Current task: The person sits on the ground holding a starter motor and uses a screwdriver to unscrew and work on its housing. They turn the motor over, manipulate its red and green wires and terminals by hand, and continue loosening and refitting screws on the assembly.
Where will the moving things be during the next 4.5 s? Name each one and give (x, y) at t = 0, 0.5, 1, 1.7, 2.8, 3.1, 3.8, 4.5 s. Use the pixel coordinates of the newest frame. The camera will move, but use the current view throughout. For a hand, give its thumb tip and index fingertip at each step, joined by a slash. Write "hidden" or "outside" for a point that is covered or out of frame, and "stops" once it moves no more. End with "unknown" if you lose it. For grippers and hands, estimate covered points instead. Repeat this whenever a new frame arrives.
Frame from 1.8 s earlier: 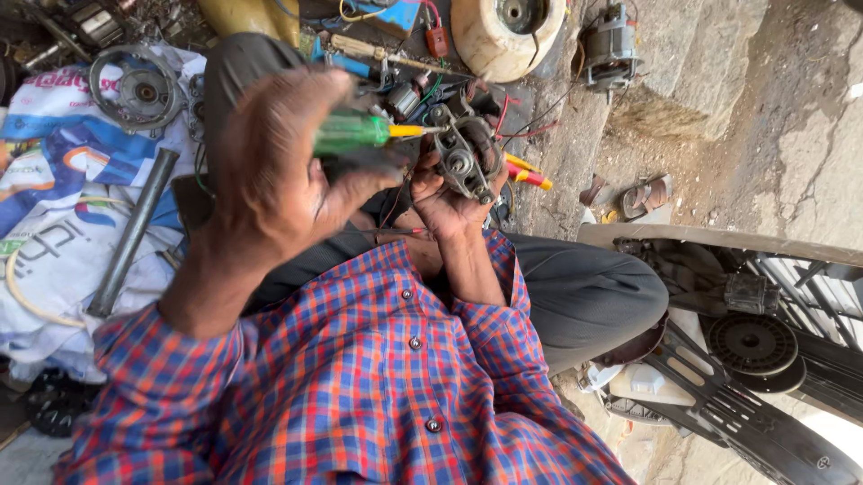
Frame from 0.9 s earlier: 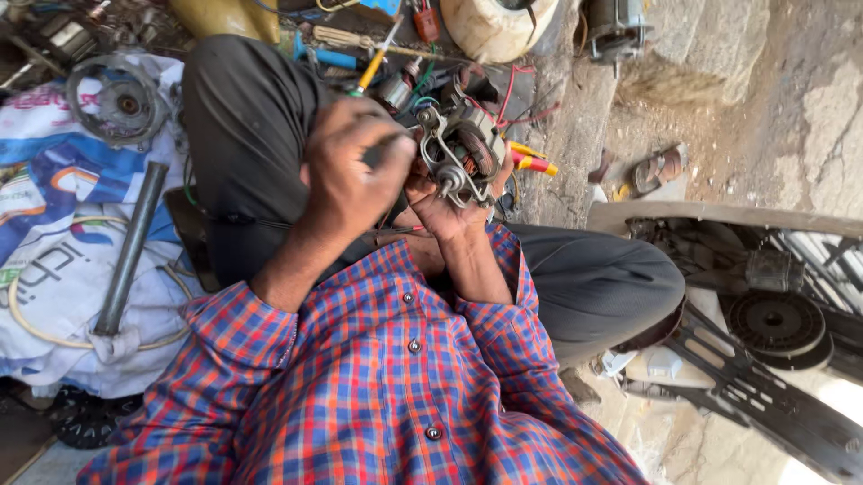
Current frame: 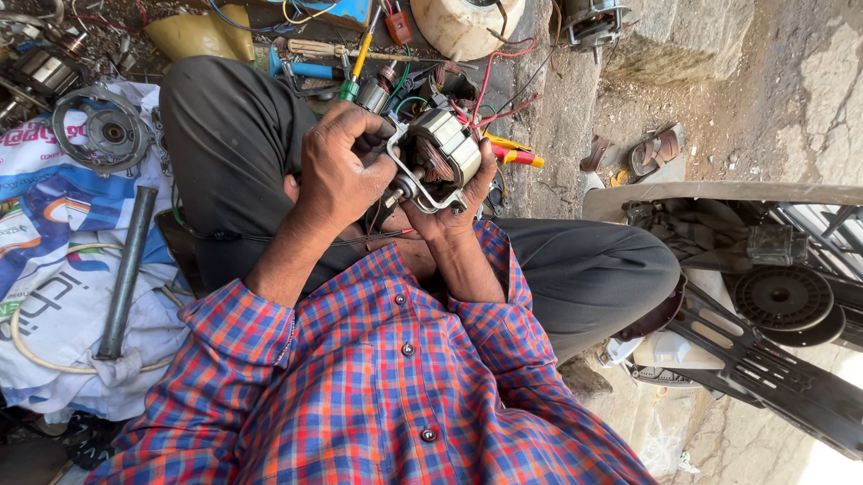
electric motor with red and green wires: (436, 158) (430, 162) (418, 157) (405, 168) (430, 157) (432, 156) (439, 157) (400, 171)
left hand: (393, 147)/(385, 131) (390, 147)/(382, 140) (377, 145)/(371, 134) (374, 150)/(363, 138) (380, 137)/(375, 120) (384, 140)/(377, 124) (391, 138)/(385, 121) (358, 160)/(347, 142)
right hand: (493, 145)/(437, 121) (492, 145)/(435, 121) (481, 143)/(424, 118) (456, 171)/(413, 135) (488, 162)/(427, 123) (557, 152)/(447, 104) (530, 152)/(466, 106) (548, 191)/(449, 124)

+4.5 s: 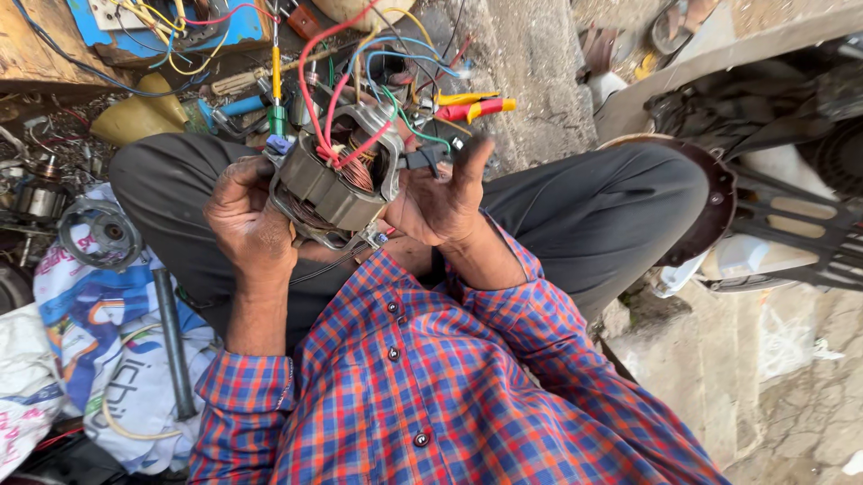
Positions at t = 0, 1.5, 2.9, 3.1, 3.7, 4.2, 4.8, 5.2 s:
electric motor with red and green wires: (334, 179) (344, 184) (360, 175) stops
right hand: (496, 143)/(367, 109) (370, 255)/(365, 124) (409, 203)/(371, 141) (408, 196)/(371, 136) (418, 194)/(380, 139) (408, 194)/(376, 144) (400, 207)/(367, 138) (403, 198)/(375, 141)

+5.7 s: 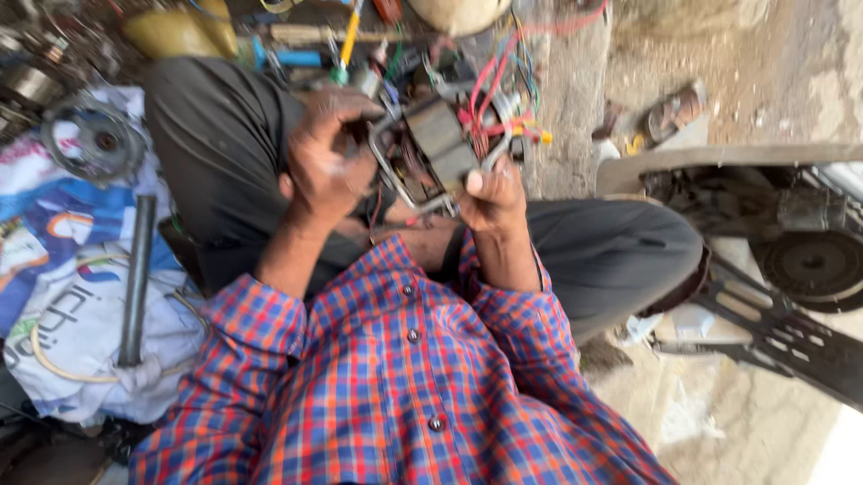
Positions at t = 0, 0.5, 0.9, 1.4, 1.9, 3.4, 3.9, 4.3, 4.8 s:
electric motor with red and green wires: (434, 148) (430, 143) (427, 145) (428, 144) (445, 146) (434, 156) (442, 165) (454, 173) (446, 159)
left hand: (387, 129)/(376, 116) (384, 131)/(373, 123) (382, 134)/(370, 119) (388, 133)/(374, 119) (396, 140)/(383, 125) (399, 149)/(375, 128) (396, 154)/(380, 137) (401, 162)/(390, 144) (396, 150)/(384, 135)
right hand: (474, 182)/(461, 122) (467, 183)/(450, 121) (466, 178)/(448, 123) (462, 183)/(447, 122) (488, 176)/(442, 105) (474, 209)/(453, 127) (481, 210)/(463, 96) (495, 226)/(466, 106) (499, 177)/(447, 118)

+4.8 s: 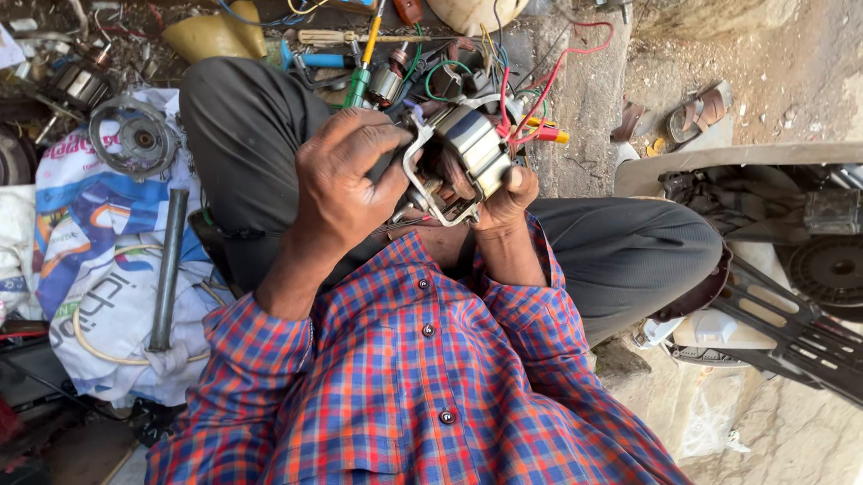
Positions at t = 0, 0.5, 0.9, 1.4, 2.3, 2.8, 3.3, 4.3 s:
electric motor with red and green wires: (461, 158) (451, 147) (445, 144) (437, 138) (444, 143) stops
left hand: (413, 148)/(401, 133) (404, 137)/(390, 125) (400, 133)/(387, 121) (390, 122)/(379, 114) (407, 139)/(389, 122) (408, 129)/(387, 117) (401, 129)/(387, 119) (390, 129)/(388, 120)
right hand: (513, 175)/(463, 118) (496, 167)/(446, 108) (494, 160)/(444, 128) (484, 146)/(438, 125) (486, 169)/(460, 113) (493, 166)/(463, 117) (493, 161)/(457, 125) (495, 164)/(462, 118)

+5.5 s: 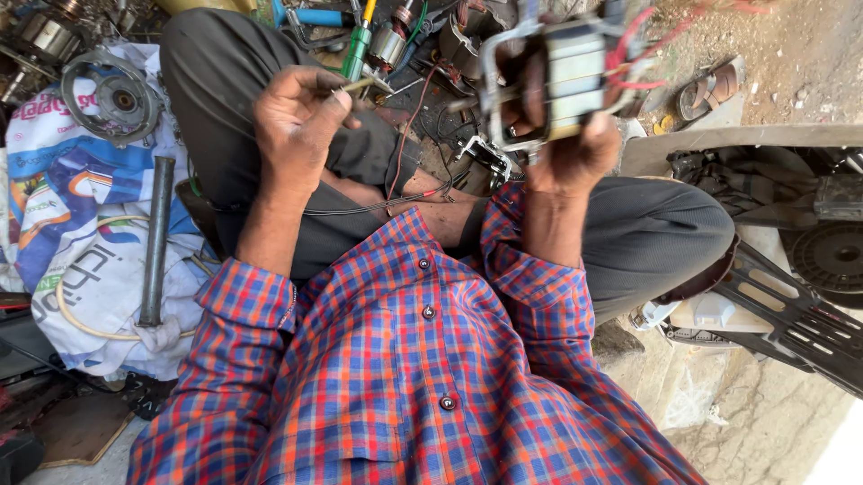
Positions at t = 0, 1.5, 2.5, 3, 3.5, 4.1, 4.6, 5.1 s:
electric motor with red and green wires: (560, 81) (528, 76) (458, 90) (491, 74) (482, 86) (478, 97) (482, 94) (481, 87)
green-handled screwdriver with yellow shaft: (363, 31) (363, 31) (363, 31) (363, 31) (331, 89) (431, 195) (419, 195) (458, 182)
left hand: (348, 95)/(342, 83) (454, 150)/(447, 138) (292, 237)/(283, 224) (321, 172)/(312, 140) (288, 161)/(277, 130) (361, 230)/(356, 198) (361, 232)/(346, 197) (388, 236)/(351, 195)
right hand: (593, 122)/(554, 36) (590, 106)/(555, 55) (532, 84)/(477, 59) (564, 81)/(494, 48) (563, 89)/(486, 58) (554, 92)/(482, 65) (560, 94)/(482, 67) (557, 87)/(486, 58)

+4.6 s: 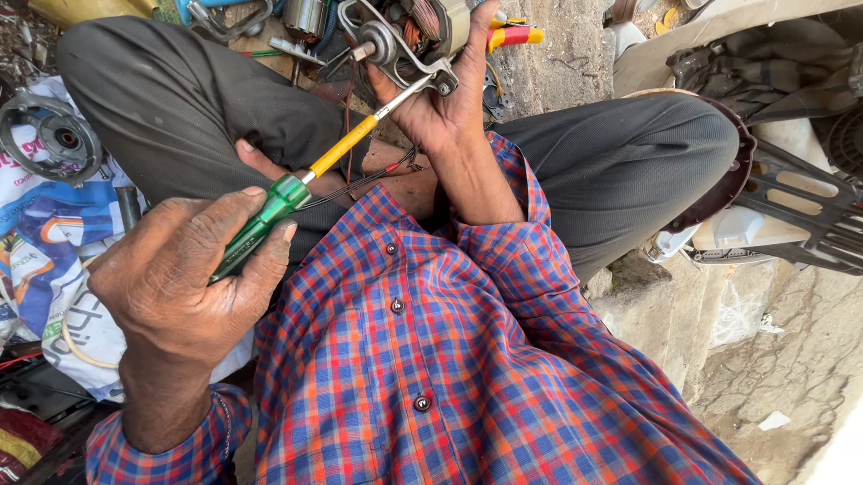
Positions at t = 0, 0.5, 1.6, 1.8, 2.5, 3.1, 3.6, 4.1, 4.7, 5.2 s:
green-handled screwdriver with yellow shaft: (310, 175) (312, 154) (300, 157) (288, 147) (280, 149) (263, 156) (246, 142) (240, 146) (268, 148) (270, 170)
left hand: (286, 225)/(249, 192) (290, 229)/(218, 195) (323, 213)/(194, 170) (307, 222)/(175, 166) (284, 204)/(148, 145) (261, 225)/(140, 160) (256, 203)/(106, 133) (232, 213)/(115, 147) (255, 199)/(182, 170) (233, 229)/(159, 206)
right hand: (500, 9)/outside (496, 1)/outside (488, 3)/outside outside (485, 2)/outside (479, 3)/outside outside stops

